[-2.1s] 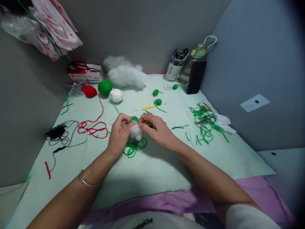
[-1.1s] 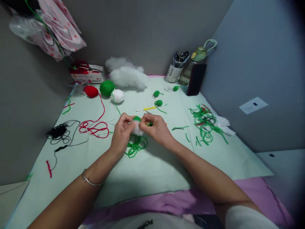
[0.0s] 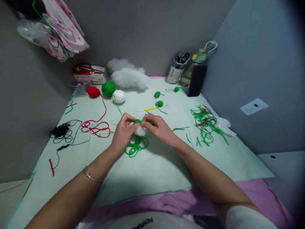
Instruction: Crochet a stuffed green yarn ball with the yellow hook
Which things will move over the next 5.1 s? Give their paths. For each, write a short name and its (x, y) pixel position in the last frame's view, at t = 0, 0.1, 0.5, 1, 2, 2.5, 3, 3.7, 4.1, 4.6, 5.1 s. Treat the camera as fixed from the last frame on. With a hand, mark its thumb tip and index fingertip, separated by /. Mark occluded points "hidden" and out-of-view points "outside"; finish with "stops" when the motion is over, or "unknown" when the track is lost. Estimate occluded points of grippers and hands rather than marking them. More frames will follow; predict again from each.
left hand: (141, 123)/(134, 121) (139, 123)/(132, 121) (139, 120)/(132, 119) (140, 121)/(133, 121) (141, 122)/(135, 119) (140, 123)/(134, 120) (142, 120)/(136, 120) (138, 118)/(131, 118) (137, 120)/(130, 120) (144, 122)/(135, 121) (139, 120)/(132, 120)
right hand: (141, 124)/(144, 129) (139, 128)/(141, 132) (143, 120)/(148, 125) (141, 124)/(143, 128) (138, 123)/(144, 128) (139, 128)/(142, 133) (144, 122)/(148, 126) (144, 120)/(147, 125) (139, 125)/(142, 126) (143, 121)/(145, 127) (139, 127)/(141, 130)

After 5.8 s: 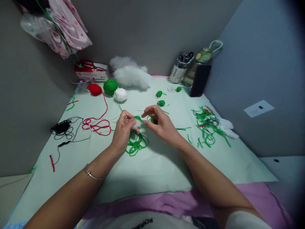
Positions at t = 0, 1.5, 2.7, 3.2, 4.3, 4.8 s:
left hand: (139, 120)/(132, 118) (138, 118)/(131, 117) (142, 121)/(135, 119) (144, 119)/(139, 119) (142, 120)/(135, 121) (144, 120)/(137, 119)
right hand: (143, 121)/(145, 116) (140, 121)/(144, 127) (141, 123)/(144, 130) (144, 121)/(151, 127) (142, 127)/(140, 133) (143, 120)/(150, 127)

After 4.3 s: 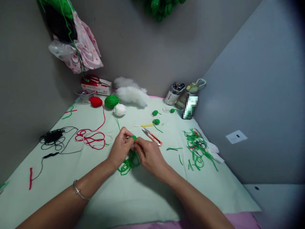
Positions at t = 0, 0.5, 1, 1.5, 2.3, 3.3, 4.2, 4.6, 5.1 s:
small green crochet ball with white stuffing: (134, 139) (138, 136) (117, 163) (135, 139) (134, 138) (136, 136) (120, 129) (125, 132) (130, 134)
yellow crochet hook: (145, 125) (145, 125) (145, 125) (145, 125) (145, 125) (145, 125) (145, 125) (145, 124) (146, 134)
left hand: (138, 138)/(131, 137) (140, 138)/(133, 136) (136, 134)/(125, 137) (139, 137)/(138, 135) (140, 139)/(135, 135) (136, 133)/(135, 133) (126, 128)/(119, 125) (130, 133)/(127, 127) (130, 130)/(135, 127)
right hand: (137, 144)/(135, 150) (140, 137)/(146, 145) (126, 158)/(129, 168) (140, 140)/(141, 146) (136, 136)/(141, 145) (137, 138)/(140, 143) (143, 130)/(139, 129) (148, 125)/(144, 126) (144, 134)/(138, 135)

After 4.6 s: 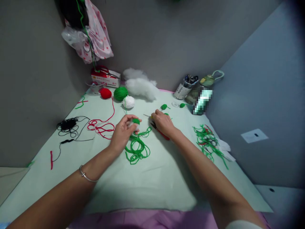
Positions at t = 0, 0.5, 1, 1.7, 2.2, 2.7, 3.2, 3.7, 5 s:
small green crochet ball with white stuffing: (135, 123) (140, 126) (141, 128) (143, 129) (141, 125) (142, 126) (146, 128) (144, 130) (140, 132)
yellow crochet hook: (153, 117) (157, 127) (155, 141) (154, 141) (154, 142) (159, 131) (159, 133) hidden hidden
left hand: (140, 125)/(137, 119) (141, 122)/(145, 119) (147, 129)/(145, 121) (147, 128)/(150, 128) (142, 124)/(144, 123) (144, 126)/(146, 121) (147, 129)/(148, 123) (145, 130)/(147, 127) (144, 130)/(145, 129)
right hand: (156, 118)/(152, 120) (155, 126)/(148, 127) (147, 133)/(143, 141) (145, 134)/(145, 142) (144, 136)/(141, 146) (148, 128)/(148, 126) (146, 128)/(152, 139) (143, 138)/(142, 144) unknown

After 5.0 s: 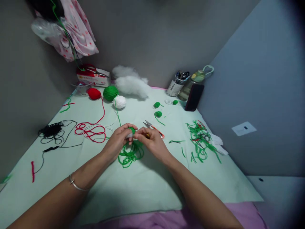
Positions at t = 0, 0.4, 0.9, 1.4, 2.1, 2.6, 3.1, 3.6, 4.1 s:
yellow crochet hook: hidden (154, 127) (146, 135) (148, 138) (151, 133) (143, 140) (152, 134) hidden hidden
left hand: (135, 131)/(136, 129) (135, 130)/(137, 125) (135, 129)/(136, 126) (138, 133)/(139, 131) (141, 133)/(139, 130) (137, 134)/(137, 130) (139, 132)/(135, 127) stops

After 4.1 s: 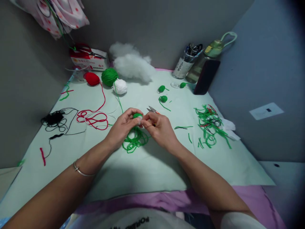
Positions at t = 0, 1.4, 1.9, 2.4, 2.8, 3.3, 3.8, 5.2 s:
small green crochet ball with white stuffing: (137, 117) (131, 113) (134, 115) (136, 115) (137, 116) (129, 111) (136, 117) (137, 119)
yellow crochet hook: hidden (151, 131) (150, 132) (153, 131) (152, 134) (150, 140) (152, 128) (154, 130)
left hand: (143, 118)/(142, 115) (136, 115)/(135, 108) (138, 118)/(138, 110) (140, 116)/(140, 110) (140, 117)/(141, 114) (134, 114)/(129, 108) (142, 122)/(143, 110) (139, 119)/(143, 113)
right hand: (140, 122)/(143, 126) (140, 118)/(136, 126) (136, 121)/(134, 130) (141, 119)/(139, 126) (138, 123)/(139, 131) (134, 131)/(134, 141) (139, 119)/(140, 129) (140, 121)/(142, 129)

